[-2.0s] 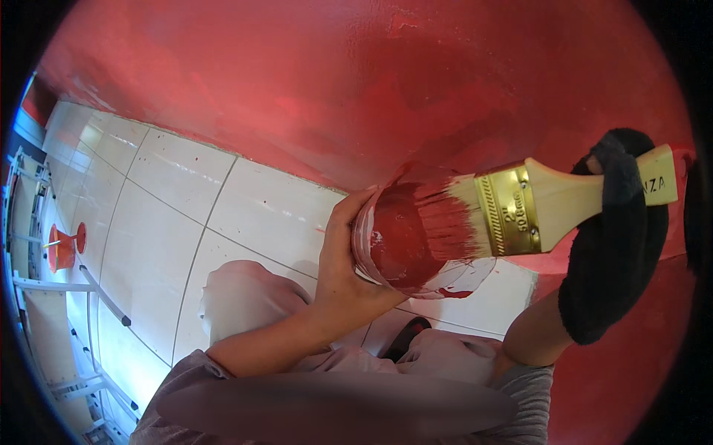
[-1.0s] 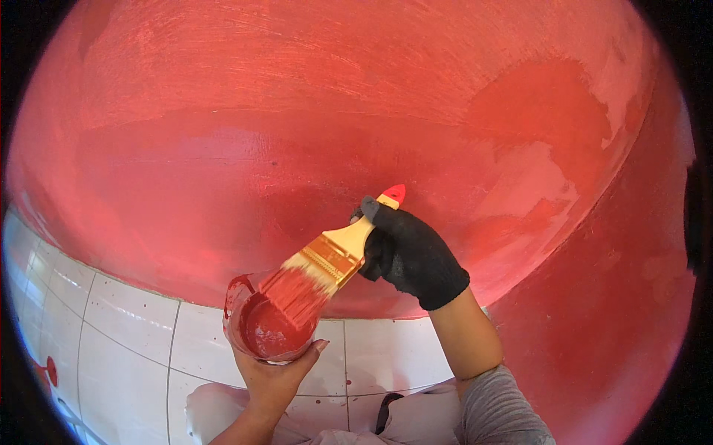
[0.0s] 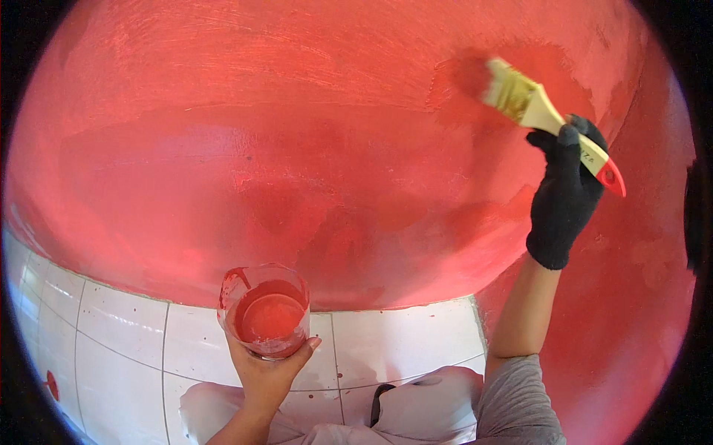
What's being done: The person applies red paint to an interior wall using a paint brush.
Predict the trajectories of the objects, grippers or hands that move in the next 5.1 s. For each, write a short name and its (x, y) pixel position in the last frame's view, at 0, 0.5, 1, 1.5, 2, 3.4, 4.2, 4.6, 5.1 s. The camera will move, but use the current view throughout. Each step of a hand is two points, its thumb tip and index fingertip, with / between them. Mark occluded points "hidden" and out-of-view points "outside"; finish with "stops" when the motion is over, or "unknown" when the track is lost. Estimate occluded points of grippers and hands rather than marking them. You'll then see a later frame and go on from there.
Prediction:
wooden paint brush with red tip: (537, 111) (466, 133) (483, 126) (494, 117) (473, 129) (597, 58) (358, 224) (419, 106) (404, 195)
clear plastic cup of red paint: (265, 311) (268, 310) (272, 309) (270, 308) (268, 307) (267, 306) (267, 305) (267, 304) (288, 308)
right hand: (554, 126)/(558, 117) (481, 156)/(486, 142) (502, 146)/(500, 133) (505, 131)/(505, 117) (490, 157)/(482, 141) (589, 79)/(595, 69) (389, 228)/(374, 216) (432, 137)/(426, 124) (436, 192)/(438, 149)

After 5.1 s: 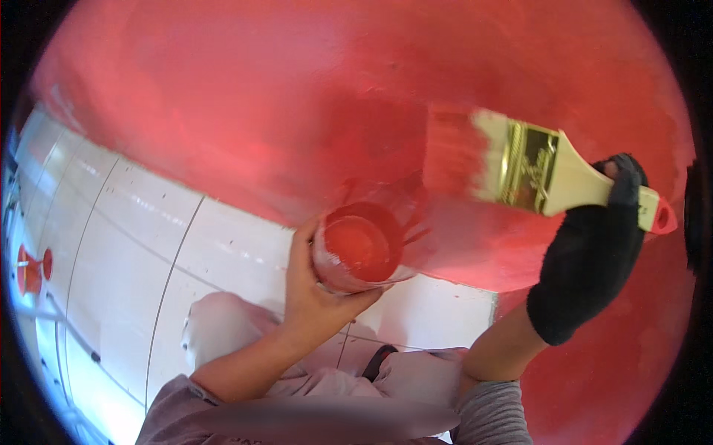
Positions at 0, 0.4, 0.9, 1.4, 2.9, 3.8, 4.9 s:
wooden paint brush with red tip: (557, 176) (484, 228) (440, 229) (434, 223) hidden (430, 177) (600, 116)
clear plastic cup of red paint: (368, 243) (374, 252) (380, 260) (379, 260) (373, 252) (339, 233) (348, 233)
left hand: (384, 285)/(326, 216) (388, 293)/(337, 219) (390, 302)/(341, 223) (391, 300)/(342, 221) (388, 289)/(334, 212) (376, 279)/(309, 204) (382, 280)/(322, 214)
right hand: (580, 188)/(607, 154) (533, 201)/(537, 159) (455, 208)/(453, 177) (448, 203)/(450, 183) unknown

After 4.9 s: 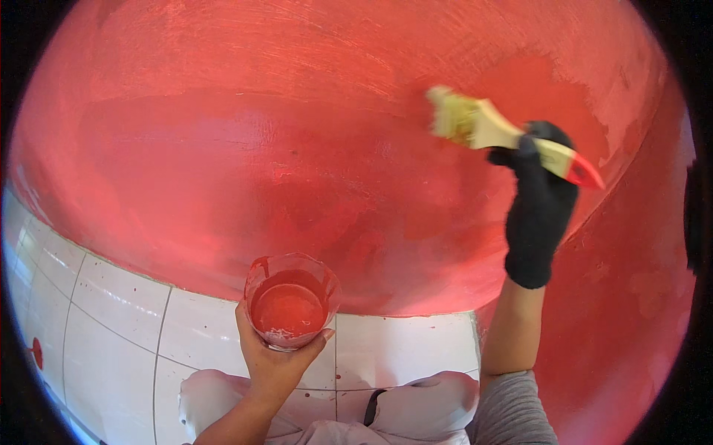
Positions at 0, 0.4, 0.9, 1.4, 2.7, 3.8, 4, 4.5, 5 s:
wooden paint brush with red tip: (490, 128) (459, 147) (453, 135) (423, 148) (493, 76) (461, 162) (573, 83) (533, 115) (453, 196)
right hand: (536, 131)/(534, 118) (478, 169)/(476, 159) (474, 156)/(473, 141) (443, 171)/(436, 157) (486, 116)/(493, 99) (488, 165)/(493, 151) (571, 103)/(581, 87) (552, 119)/(563, 106) (463, 211)/(469, 199)

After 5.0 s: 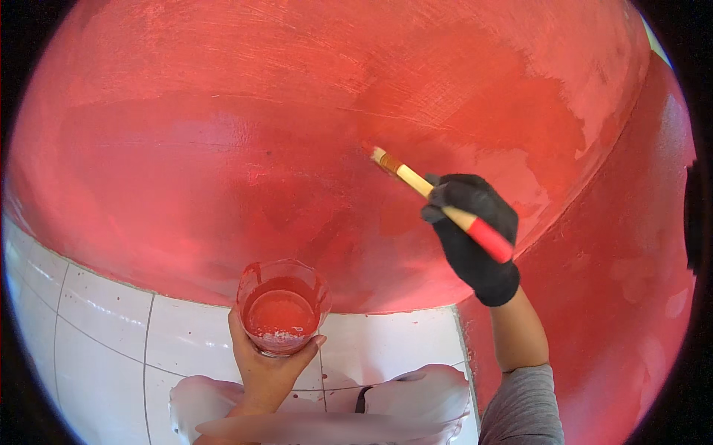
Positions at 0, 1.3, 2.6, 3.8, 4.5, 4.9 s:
wooden paint brush with red tip: (429, 191) (486, 107) (371, 262) (370, 263) (329, 238) (427, 126)
clear plastic cup of red paint: (283, 307) (286, 304) (292, 312) (304, 317) (270, 310) (273, 305)
left hand: (322, 339)/(258, 297) (316, 340)/(249, 292) (319, 343)/(253, 293) (324, 347)/(259, 297) (308, 338)/(234, 291) (305, 338)/(235, 291)
right hand: (439, 206)/(445, 194) (468, 143)/(476, 131) (409, 225)/(402, 194) (391, 211)/(392, 201) (369, 188)/(356, 203) (474, 142)/(463, 130)

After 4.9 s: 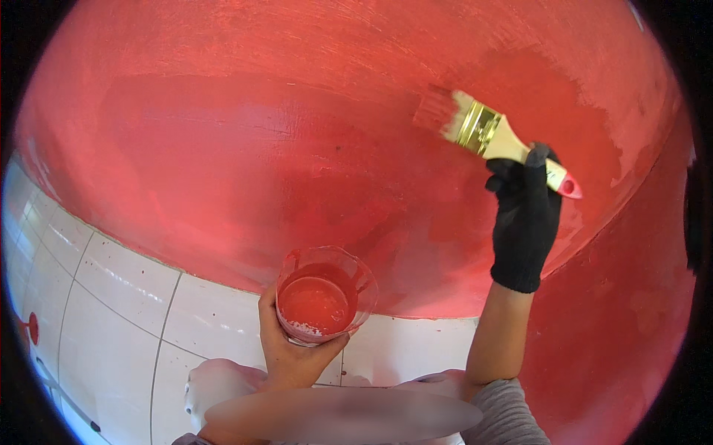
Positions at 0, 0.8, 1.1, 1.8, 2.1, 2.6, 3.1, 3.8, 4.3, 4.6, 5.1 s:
wooden paint brush with red tip: (496, 138) (438, 146) (567, 70) (468, 134) (539, 109) (537, 61) (530, 46) (589, 96) (578, 72) (380, 152) (370, 184)
clear plastic cup of red paint: (323, 296) (321, 295) (322, 297) (316, 291) (317, 295) (318, 295) (317, 294) (315, 292) (316, 293) (318, 294) (286, 292)
right hand: (537, 159)/(526, 146) (460, 167)/(455, 156) (562, 93)/(570, 82) (482, 164)/(480, 148) (527, 140)/(537, 128) (538, 82)/(547, 70) (536, 62)/(540, 48) (575, 112)/(579, 102) (564, 88)/(571, 74) (405, 166)/(400, 151) (382, 200)/(384, 183)

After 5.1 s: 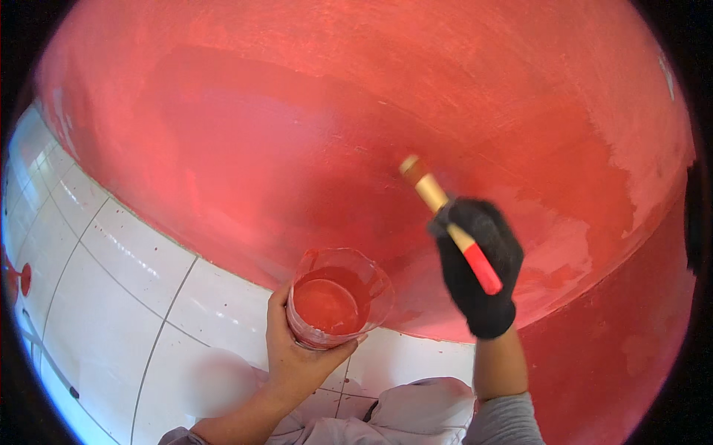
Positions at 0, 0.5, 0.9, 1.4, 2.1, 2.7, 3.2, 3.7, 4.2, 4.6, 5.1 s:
wooden paint brush with red tip: (441, 211) (490, 242) (495, 273) (439, 295) (424, 293) (445, 270) (420, 260) (510, 179) (517, 149) (502, 150) (534, 155)
clear plastic cup of red paint: (336, 298) (356, 310) (372, 309) (379, 319) (383, 323) (372, 309) (354, 297) (357, 297) (360, 300) stops
left hand: (362, 338)/(300, 280) (371, 348)/(318, 291) (381, 346)/(336, 290) (383, 346)/(342, 292) (385, 354)/(344, 295) (381, 342)/(336, 282) (379, 334)/(323, 275) (374, 335)/(323, 277) (377, 341)/(325, 281) (381, 339)/(327, 281) (385, 340)/(333, 283)
right hand: (447, 227)/(455, 213) (527, 238)/(526, 229) (527, 269)/(532, 240) (466, 267)/(465, 255) (443, 262)/(443, 251) (476, 230)/(468, 231) (462, 228)/(443, 240) (549, 211)/(537, 198) (557, 146)/(559, 141) (518, 176)/(517, 160) (543, 166)/(554, 152)

